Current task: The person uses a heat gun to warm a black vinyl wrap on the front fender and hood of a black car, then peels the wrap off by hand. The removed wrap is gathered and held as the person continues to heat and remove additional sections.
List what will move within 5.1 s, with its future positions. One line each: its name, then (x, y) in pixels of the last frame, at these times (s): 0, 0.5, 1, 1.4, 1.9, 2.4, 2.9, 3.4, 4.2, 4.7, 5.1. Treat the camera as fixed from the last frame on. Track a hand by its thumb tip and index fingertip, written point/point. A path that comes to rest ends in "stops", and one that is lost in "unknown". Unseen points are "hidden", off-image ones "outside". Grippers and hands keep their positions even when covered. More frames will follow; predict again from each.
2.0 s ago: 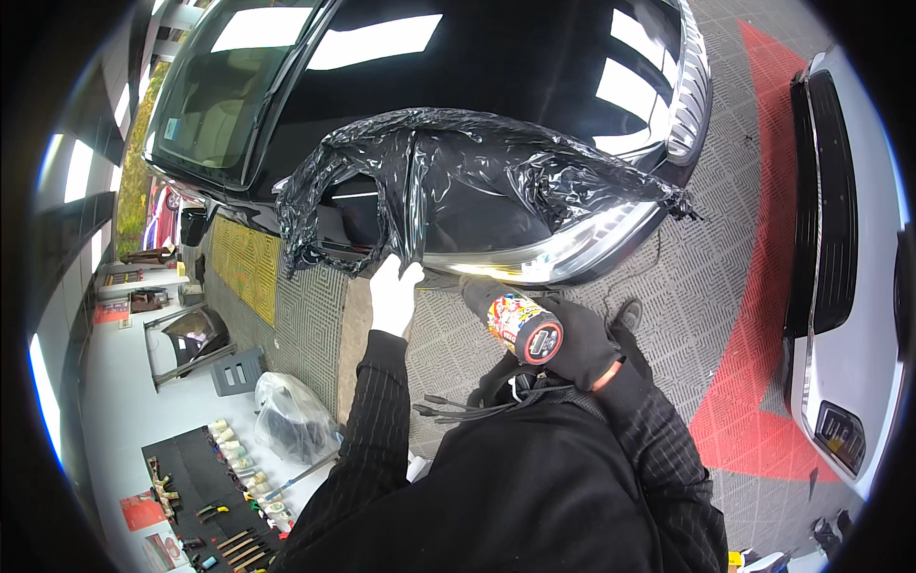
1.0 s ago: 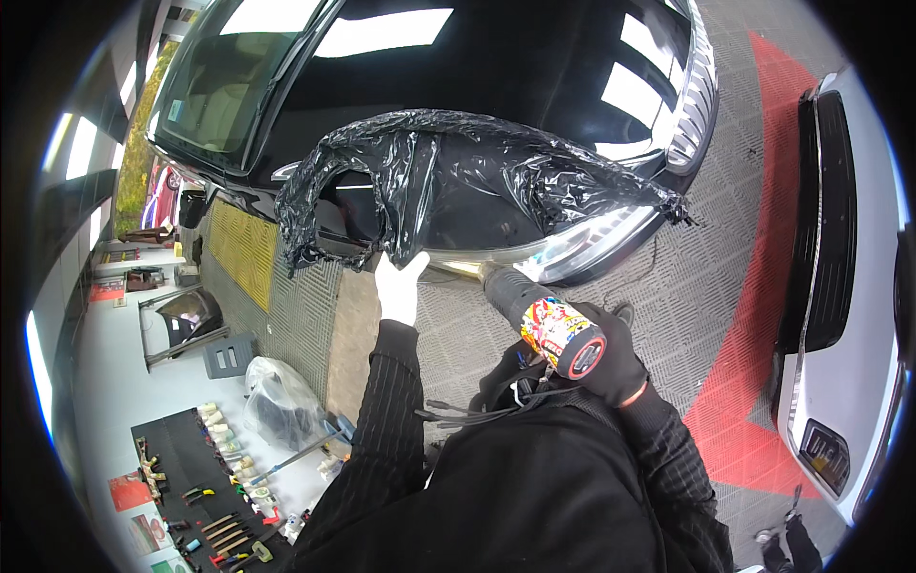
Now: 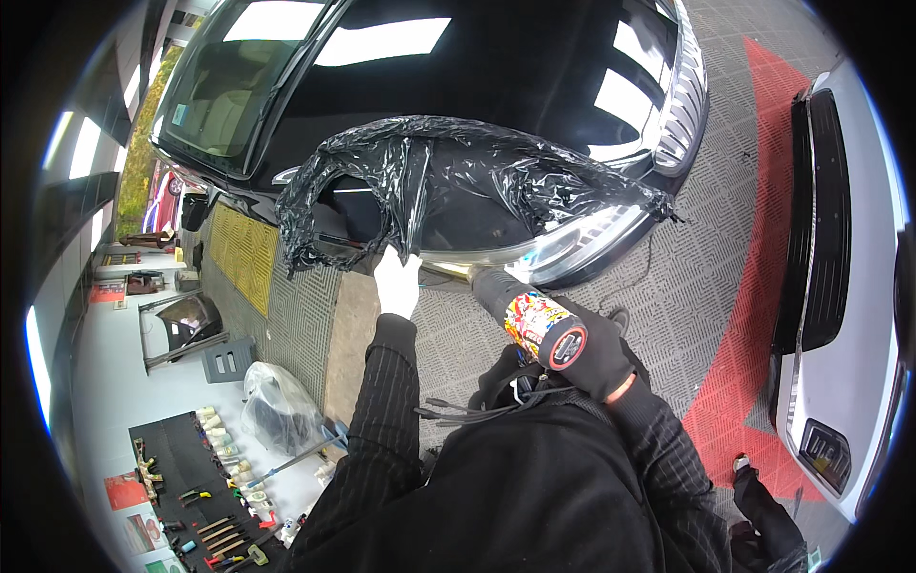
heat gun with colorful stickers: (531, 317) (529, 316) (533, 312) (553, 311) (541, 314) (537, 315) (548, 315) (567, 303) (558, 310) (562, 307) (569, 307)
crumpled black vinyl wrap: (449, 183) (449, 186) (449, 190) (450, 192) (447, 192) (451, 194) (457, 194) (451, 197) (454, 196) (461, 198) (464, 200)
left hand: (416, 255)/(402, 244) (418, 260)/(412, 241) (416, 259)/(411, 244) (436, 242)/(427, 247) (429, 246)/(407, 243) (429, 251)/(426, 253) (427, 258)/(424, 245) (452, 248)/(442, 246) (448, 243)/(440, 256) stops
right hand: (533, 346)/(544, 300) (536, 344)/(544, 298) (534, 349)/(548, 298) (552, 345)/(561, 295) (551, 341)/(554, 300) (544, 346)/(553, 303) (556, 343)/(564, 299) (573, 328)/(577, 292) (568, 342)/(570, 298) (569, 333)/(576, 298) (573, 336)/(580, 296)

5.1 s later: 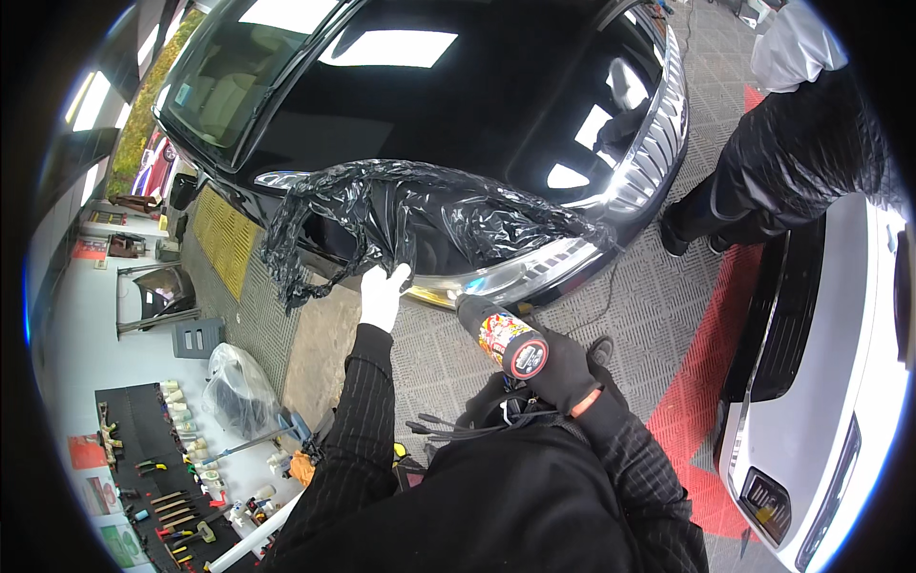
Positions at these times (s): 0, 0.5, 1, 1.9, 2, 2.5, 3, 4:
heat gun with colorful stickers: (504, 335) (510, 333) (515, 328) (518, 332) (518, 327) (495, 317) (483, 344) (486, 370)
crumpled black vinyl wrap: (426, 222) (427, 227) (434, 229) (433, 226) (431, 228) (434, 224) (439, 233) (432, 264)
left hand: (407, 267)/(399, 278) (414, 275)/(408, 282) (413, 282)/(408, 289) (415, 276)/(407, 269) (412, 281)/(405, 273) (384, 231)/(362, 230) (425, 215)/(428, 197) (409, 262)/(409, 247)
right hand: (503, 363)/(516, 326) (511, 357)/(522, 322) (520, 352)/(530, 320) (517, 363)/(530, 320) (519, 357)/(531, 316) (491, 354)/(512, 303) (481, 376)/(503, 327) (471, 416)/(500, 367)

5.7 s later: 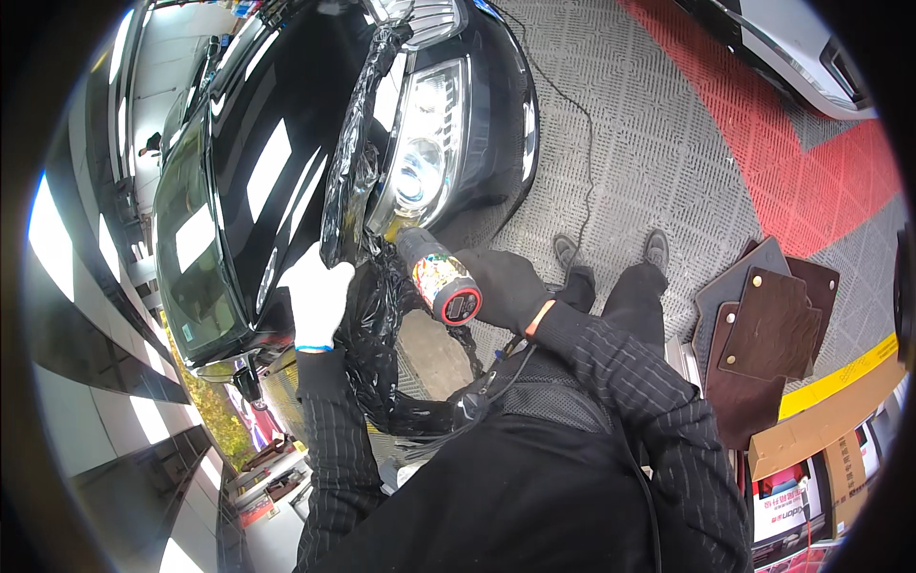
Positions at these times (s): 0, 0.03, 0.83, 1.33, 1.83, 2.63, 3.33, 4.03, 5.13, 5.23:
heat gun with colorful stickers: (438, 275) (438, 276) (485, 295) (525, 296) (562, 300) (611, 281) (637, 111) (638, 109) (664, 138) (653, 122)
crumpled black vinyl wrap: (361, 265) (362, 265) (413, 209) (425, 219) (432, 233) (482, 329) (507, 370) (491, 372) (475, 403) (478, 408)
left hand: (345, 267)/(337, 256) (347, 267)/(340, 256) (430, 285)/(413, 273) (450, 296)/(426, 278) (457, 300)/(446, 291) (478, 373)/(467, 362) (539, 401)/(523, 401) (518, 399)/(505, 402) (511, 425)/(493, 425) (508, 428)/(490, 428)
right hand: (458, 295)/(459, 267) (458, 296)/(459, 267) (495, 313)/(482, 270) (530, 315)/(522, 278) (573, 325)/(565, 284) (614, 300)/(616, 272) (631, 161)/(638, 148) (654, 167)/(662, 160) (694, 120)/(700, 127) (693, 108)/(698, 116)

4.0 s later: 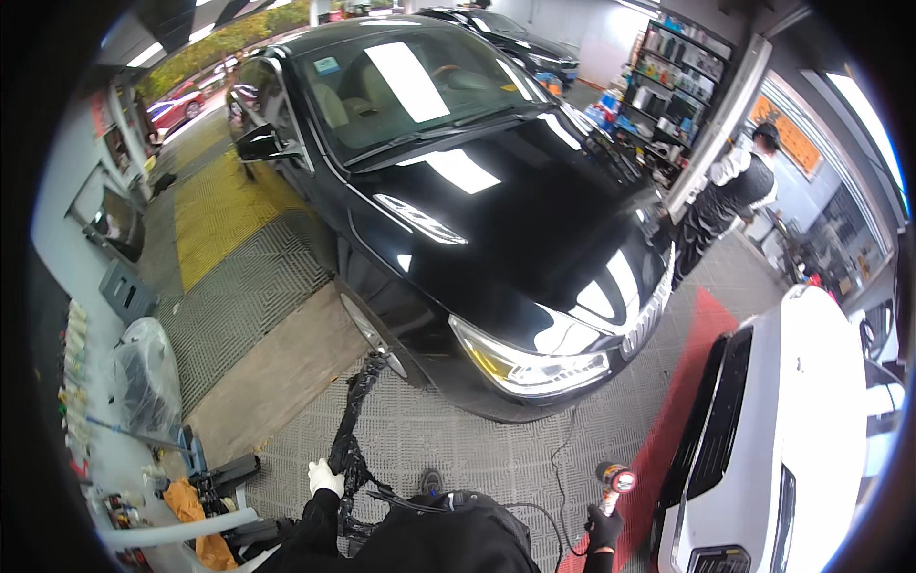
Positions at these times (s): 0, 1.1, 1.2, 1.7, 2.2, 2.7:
heat gun with colorful stickers: (615, 484) (581, 496) (587, 485) (603, 453) stops
crumpled black vinyl wrap: (348, 444) (318, 442) (320, 449) (310, 455) (301, 471) (286, 450)
left hand: (339, 478)/(325, 465) (321, 486)/(304, 467) (321, 487)/(305, 467) (308, 497)/(293, 475) (306, 513)/(287, 492) (273, 483)/(254, 475)
right hand: (591, 506)/(596, 508) (604, 507)/(602, 512) (611, 503)/(608, 508) (627, 465)/(625, 468) (648, 449)/(644, 446) (567, 514)/(573, 511)

